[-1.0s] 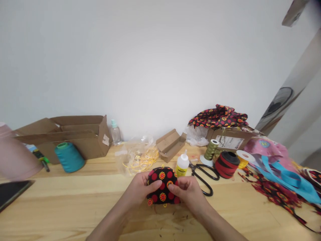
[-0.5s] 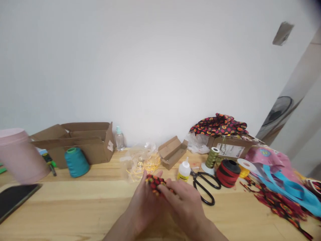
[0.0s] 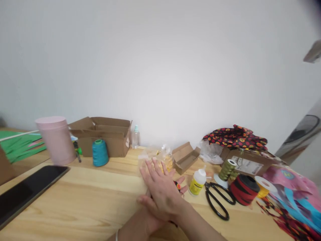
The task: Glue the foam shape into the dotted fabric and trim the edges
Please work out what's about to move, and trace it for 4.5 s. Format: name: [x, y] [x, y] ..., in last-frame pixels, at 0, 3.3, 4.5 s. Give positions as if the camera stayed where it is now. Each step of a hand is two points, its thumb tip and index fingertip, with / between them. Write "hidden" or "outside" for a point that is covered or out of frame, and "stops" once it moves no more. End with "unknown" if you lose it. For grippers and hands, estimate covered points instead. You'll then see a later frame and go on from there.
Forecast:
dotted fabric piece with foam shape: [173, 190] [159, 192] [171, 184]
left hand: [151, 176]/[171, 161] [157, 169]/[161, 164] [168, 168]/[170, 165]
right hand: [134, 203]/[137, 169] [168, 179]/[166, 165] [179, 177]/[177, 176]

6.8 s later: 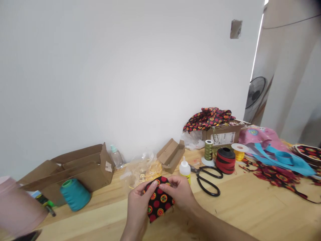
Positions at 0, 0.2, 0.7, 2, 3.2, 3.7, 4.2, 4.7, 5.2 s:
dotted fabric piece with foam shape: [159, 199] [157, 194] [154, 194] [160, 197] [161, 204] [160, 202] [161, 201] [160, 203] [164, 192]
left hand: [155, 182]/[155, 180] [154, 180]/[155, 178] [156, 181]/[154, 179] [161, 183]/[162, 183] [159, 182]/[161, 182] [154, 180]/[161, 180] [158, 181]/[162, 180] [157, 181]/[161, 180] [159, 183]/[164, 185]
right hand: [159, 186]/[159, 187] [158, 190]/[158, 190] [163, 180]/[167, 194] [162, 180]/[163, 192] [164, 180]/[172, 195] [165, 179]/[172, 195] [165, 180]/[171, 196] [166, 177]/[171, 192] [168, 174]/[166, 186]

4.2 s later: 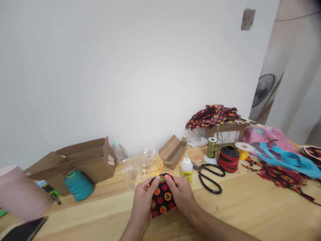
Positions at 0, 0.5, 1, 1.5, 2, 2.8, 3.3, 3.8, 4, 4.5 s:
dotted fabric piece with foam shape: [162, 195] [161, 197] [165, 188] [165, 187] [161, 180] [159, 177] [158, 177] [157, 177] [161, 179] [163, 175]
left hand: [159, 176]/[163, 176] [158, 176]/[163, 175] [161, 178]/[165, 180] [168, 188]/[167, 181] [158, 177]/[161, 174] [157, 177]/[158, 175] [157, 176]/[158, 174] [157, 176]/[158, 174] [155, 174]/[160, 172] [153, 174]/[159, 171]
right hand: [166, 175]/[172, 191] [167, 173]/[172, 187] [169, 170]/[168, 182] [168, 170]/[164, 176] [158, 190]/[161, 172] [159, 184]/[163, 186] [158, 187]/[160, 185] [167, 171]/[165, 186] [165, 171]/[169, 186] [169, 169]/[171, 185]

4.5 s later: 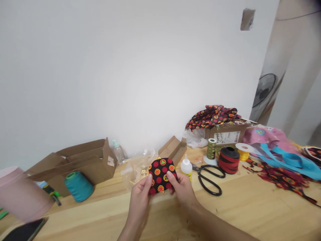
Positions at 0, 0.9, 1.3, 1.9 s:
dotted fabric piece with foam shape: [162, 176] [166, 180] [152, 190] [153, 191]
left hand: [152, 175]/[158, 172] [155, 176]/[158, 170] [137, 175]/[156, 172] [143, 177]/[157, 169]
right hand: [168, 171]/[171, 186] [171, 172]/[166, 174] [155, 215]/[151, 176] [147, 229]/[143, 188]

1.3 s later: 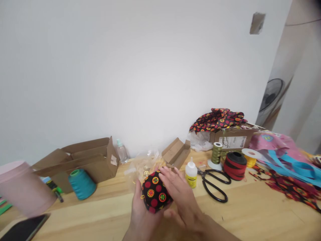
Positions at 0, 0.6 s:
right hand: [160, 218]/[156, 177] [150, 232]/[147, 189]

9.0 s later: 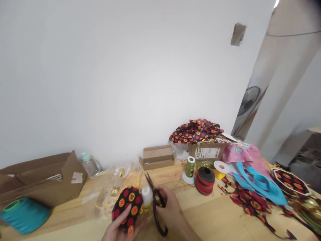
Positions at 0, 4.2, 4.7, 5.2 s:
dotted fabric piece with foam shape: [128, 208] [135, 201] [133, 200] [127, 199]
left hand: [134, 208]/[134, 196] [142, 200]/[138, 197] stops

